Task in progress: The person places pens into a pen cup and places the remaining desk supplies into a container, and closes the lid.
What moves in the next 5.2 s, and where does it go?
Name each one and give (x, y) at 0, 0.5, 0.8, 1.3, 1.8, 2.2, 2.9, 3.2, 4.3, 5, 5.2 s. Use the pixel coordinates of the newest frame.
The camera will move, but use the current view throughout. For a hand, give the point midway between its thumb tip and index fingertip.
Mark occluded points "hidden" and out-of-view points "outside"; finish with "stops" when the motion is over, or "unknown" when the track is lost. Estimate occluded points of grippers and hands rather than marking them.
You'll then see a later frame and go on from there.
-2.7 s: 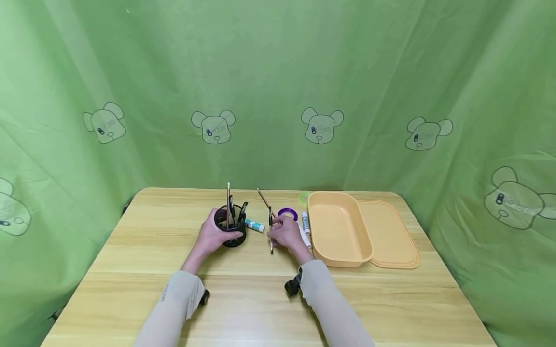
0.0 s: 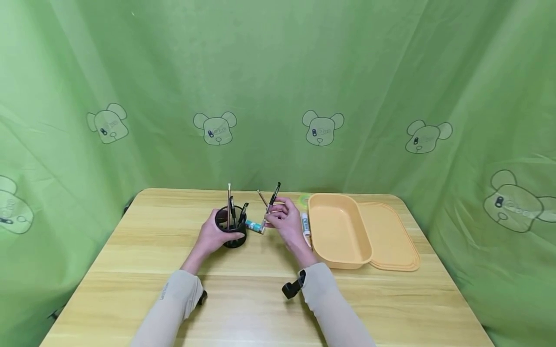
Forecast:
black pen: (270, 206) (270, 203) (271, 202) (272, 199) (270, 199) (267, 200) (261, 203) (260, 203) (247, 217) stops
right hand: (283, 208) (283, 205) (284, 203) (284, 200) (281, 199) (280, 199) (274, 203) (272, 204) (266, 212) (271, 210) (276, 208)

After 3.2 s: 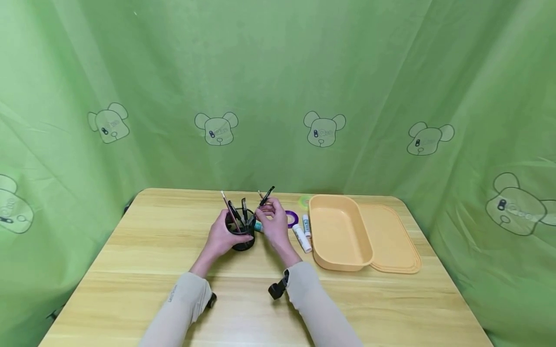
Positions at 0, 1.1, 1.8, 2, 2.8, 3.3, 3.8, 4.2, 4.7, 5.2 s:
black pen: (261, 204) (248, 218) stops
red pencil with white eraser: (261, 196) (261, 196) (261, 196) (261, 196) (261, 196) (261, 196) (261, 196) (271, 208) (265, 213) (266, 227)
right hand: (273, 205) (266, 212) (272, 211) (277, 209) (291, 208) (288, 211) (285, 213) (285, 214) (285, 221) (283, 235)

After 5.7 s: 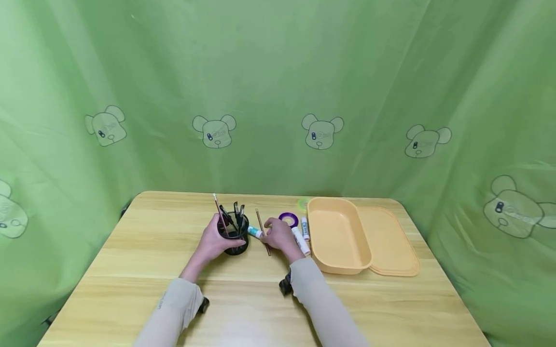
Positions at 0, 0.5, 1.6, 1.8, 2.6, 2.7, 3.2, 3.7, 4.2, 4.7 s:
red pencil with white eraser: (263, 232) (270, 233) (277, 209) (278, 207) (280, 201) (280, 201) (277, 197) (271, 195) stops
right hand: (278, 232) (281, 234) (285, 215) (285, 213) (283, 207) (283, 207) (282, 204) (277, 201) stops

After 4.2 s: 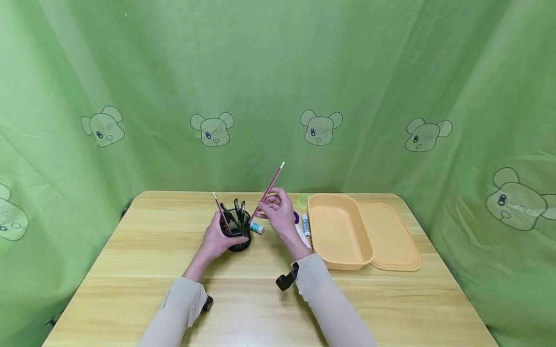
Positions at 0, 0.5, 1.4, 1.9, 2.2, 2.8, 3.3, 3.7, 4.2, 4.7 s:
red pencil with white eraser: (267, 193) (265, 193) (264, 197) (263, 198) (263, 200) (257, 207) (256, 212) (251, 218) stops
right hand: (275, 198) (274, 199) (273, 203) (272, 204) (272, 203) (268, 210) (265, 211) (264, 213) (264, 213) (271, 212)

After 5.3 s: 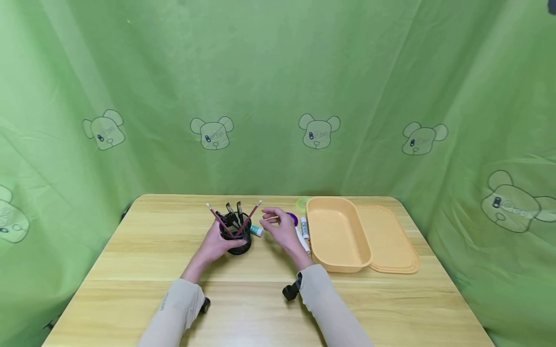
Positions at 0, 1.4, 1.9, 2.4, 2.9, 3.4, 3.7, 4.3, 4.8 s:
left hand: (253, 228) (236, 217) (245, 205) (299, 226) (309, 233) (312, 230) (311, 230) (311, 237) (310, 237)
right hand: (276, 216) (292, 211) (340, 201) (374, 208) (378, 218) (375, 222) stops

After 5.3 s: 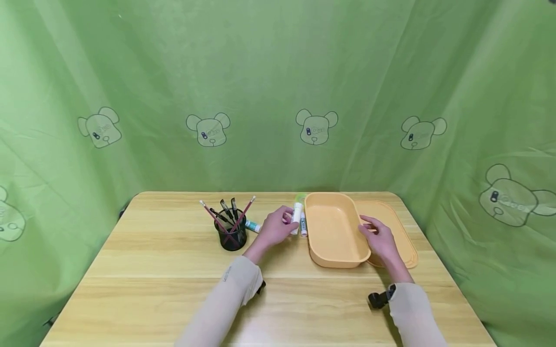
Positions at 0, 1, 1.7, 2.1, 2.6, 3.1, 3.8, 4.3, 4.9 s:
white glue stick: (296, 217) (325, 213) (334, 227) (335, 232) (333, 237) stops
left hand: (310, 218) (338, 213) (345, 226) (346, 231) (343, 234) (346, 226) (302, 209) (300, 215) (300, 217)

